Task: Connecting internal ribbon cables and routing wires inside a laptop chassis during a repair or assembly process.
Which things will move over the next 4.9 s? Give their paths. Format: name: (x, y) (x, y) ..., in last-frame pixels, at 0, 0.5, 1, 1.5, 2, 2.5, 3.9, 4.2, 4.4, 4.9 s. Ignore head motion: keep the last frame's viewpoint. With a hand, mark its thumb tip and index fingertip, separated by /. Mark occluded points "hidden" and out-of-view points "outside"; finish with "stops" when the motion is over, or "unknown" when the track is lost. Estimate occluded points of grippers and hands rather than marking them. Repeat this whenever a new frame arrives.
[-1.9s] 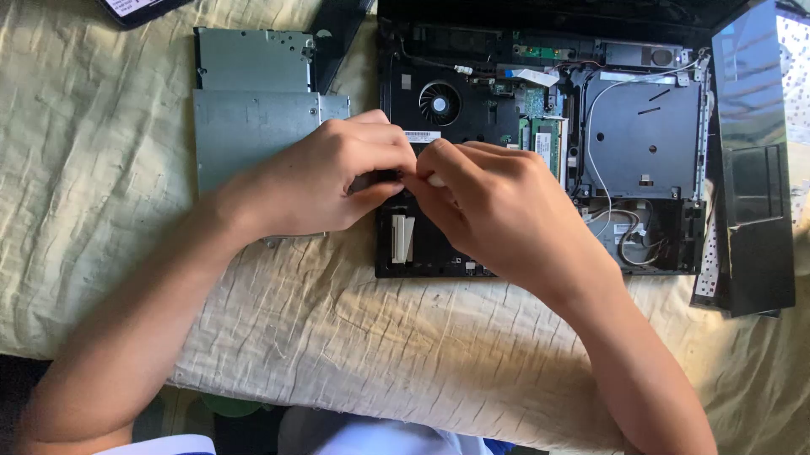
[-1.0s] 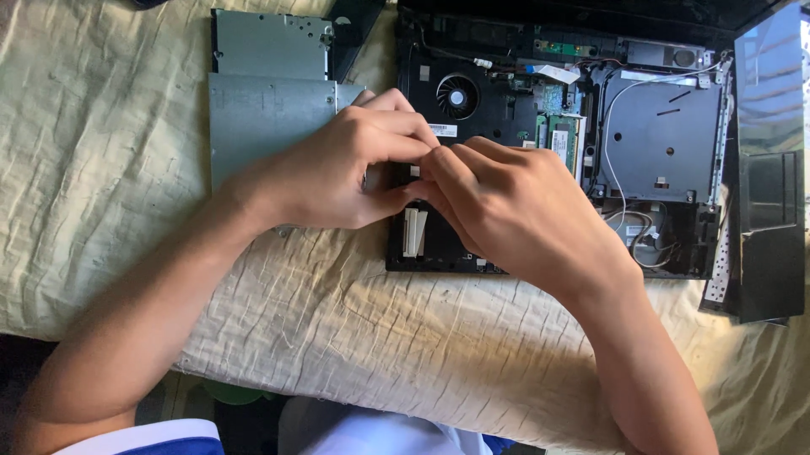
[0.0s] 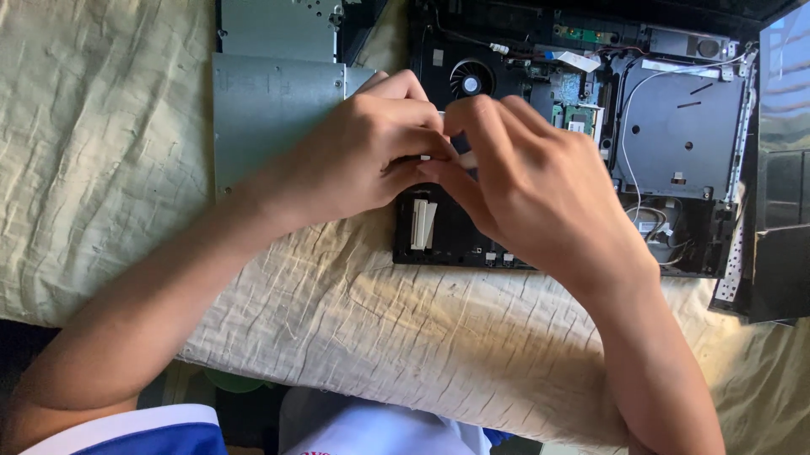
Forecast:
beige pen-shaped tool: (468, 159) hidden hidden hidden hidden hidden (503, 155) (647, 102) (672, 100) (690, 106)
left hand: (455, 182)/(452, 167) (461, 189)/(447, 162) (473, 184)/(462, 167) (466, 185)/(465, 167) (464, 186)/(460, 166) (462, 192)/(475, 160) (431, 151)/(444, 138) (434, 174)/(434, 173) (432, 177)/(427, 169) (427, 170)/(431, 168)
right hand: (424, 157)/(463, 139) (448, 155)/(482, 164) (442, 150)/(501, 182) (432, 188)/(452, 147) (500, 157)/(451, 180) (505, 157)/(470, 172) (569, 158)/(498, 168) (683, 76)/(669, 101) (713, 82)/(696, 103) (727, 78)/(712, 109)

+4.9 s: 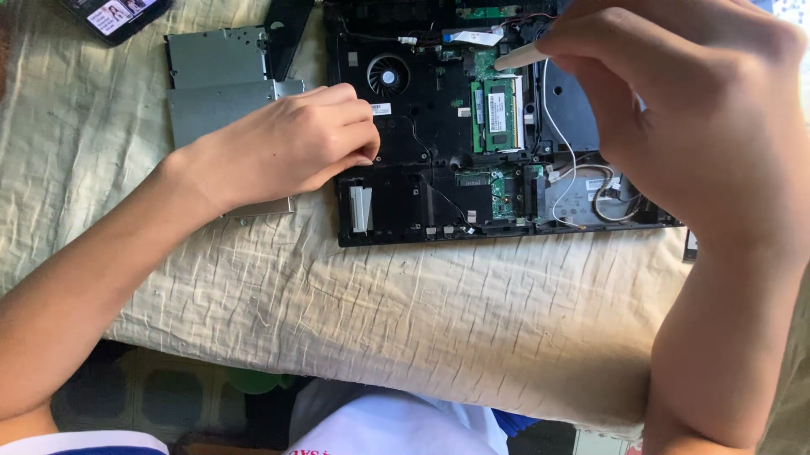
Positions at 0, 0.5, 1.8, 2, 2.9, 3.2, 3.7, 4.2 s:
beige pen-shaped tool: (534, 53) (496, 84) (494, 85) (492, 85) (492, 86) (492, 86) (488, 83) (486, 81)
left hand: (359, 159)/(358, 156) (372, 138)/(363, 143) (345, 133)/(357, 149) (315, 170)/(350, 143) (351, 136)/(362, 160) (357, 128)/(350, 153) (324, 171)/(350, 155) (338, 182)/(348, 161)
right hand: (559, 21)/(550, 51) (519, 77)/(492, 83) (515, 63)/(509, 68) (511, 64)/(508, 66) (513, 65)/(510, 63) (513, 66)/(511, 68) (509, 62)/(506, 60) (509, 59)/(505, 61)

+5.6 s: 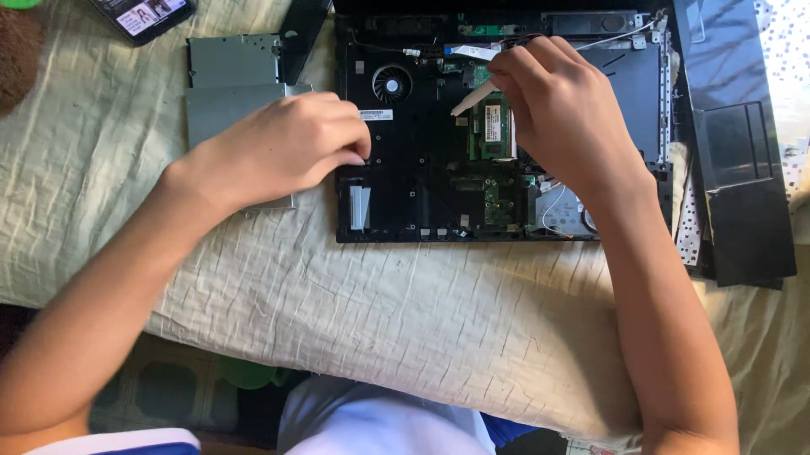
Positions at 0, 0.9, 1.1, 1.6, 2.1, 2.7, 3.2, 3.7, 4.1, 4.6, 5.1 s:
left hand: (351, 160)/(354, 159) (355, 140)/(347, 160) (345, 127)/(352, 157) (329, 168)/(349, 147) (352, 181)/(340, 149) (357, 167)/(330, 151) (370, 134)/(371, 131) (380, 161)/(375, 161) (360, 145)/(359, 139) (362, 158)/(360, 158) (345, 142)/(356, 153)
right hand: (501, 73)/(501, 74) (504, 79)/(507, 78) (507, 80)/(507, 79) (520, 86)/(510, 80) (522, 89)/(506, 75) (519, 91)/(508, 78) (507, 80)/(505, 74) stops

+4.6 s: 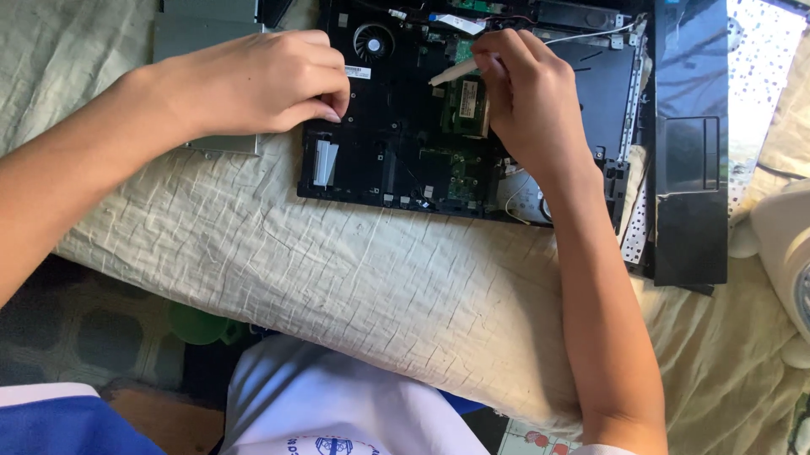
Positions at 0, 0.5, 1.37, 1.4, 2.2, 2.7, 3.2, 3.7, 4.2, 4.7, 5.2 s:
beige pen-shaped tool: (461, 70) (462, 72) (459, 65) (459, 65) (461, 63) (459, 65) (458, 69) (459, 64) (464, 59) (470, 55) (453, 51)
left hand: (332, 115)/(330, 114) (316, 96)/(327, 109) (319, 142)/(316, 114) (322, 143)/(317, 114) (322, 108)/(320, 118) (326, 95)/(330, 104) (323, 82)/(332, 92) (308, 129)/(316, 94) (331, 124)/(326, 119) outside/(317, 5) outside
right hand: (486, 54)/(477, 55) (485, 57)/(479, 58) (487, 55)/(479, 52) (488, 54)/(479, 52) (483, 51)/(479, 46) (483, 52)/(478, 52) (483, 52)/(477, 49) (482, 49)/(477, 44) (491, 51)/(484, 47) (476, 49)/(477, 27) (335, 110)/(333, 108)

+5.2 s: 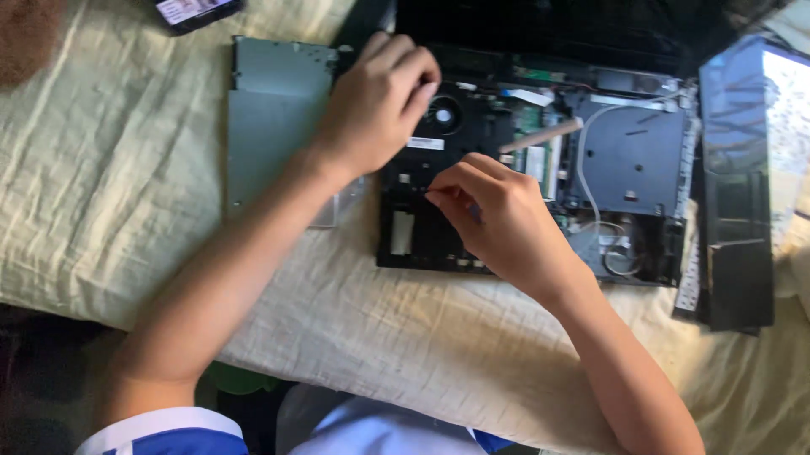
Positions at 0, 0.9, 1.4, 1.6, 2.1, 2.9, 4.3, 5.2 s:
right hand: (435, 196)/(433, 195) (446, 195)/(430, 186) (416, 175)/(412, 179) (403, 167)/(418, 187) (442, 195)/(426, 184) (412, 173)/(416, 186) (426, 183)/(429, 186) (417, 175)/(406, 176)

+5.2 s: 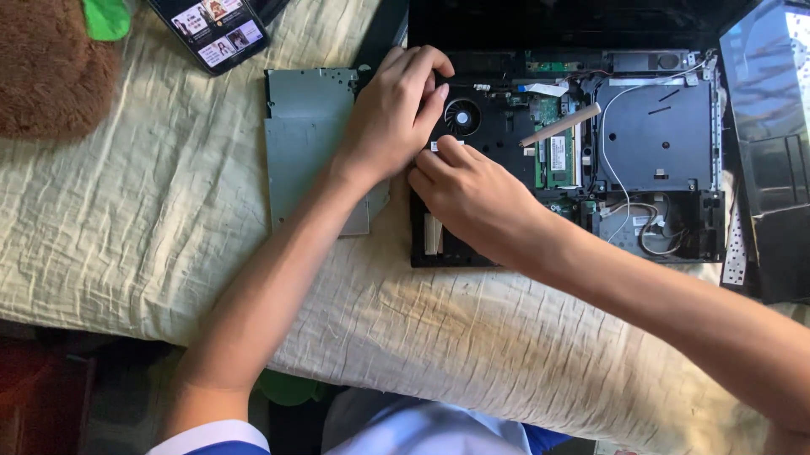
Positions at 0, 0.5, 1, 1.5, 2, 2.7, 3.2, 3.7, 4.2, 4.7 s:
right hand: (440, 178)/(428, 181) (427, 186)/(445, 193) (447, 167)/(449, 174) (461, 201)/(447, 188) (460, 181)/(443, 183) (426, 182)/(442, 191) (430, 187)/(447, 190) (442, 191)/(447, 192) (469, 195)/(451, 185) (463, 198)/(444, 184)

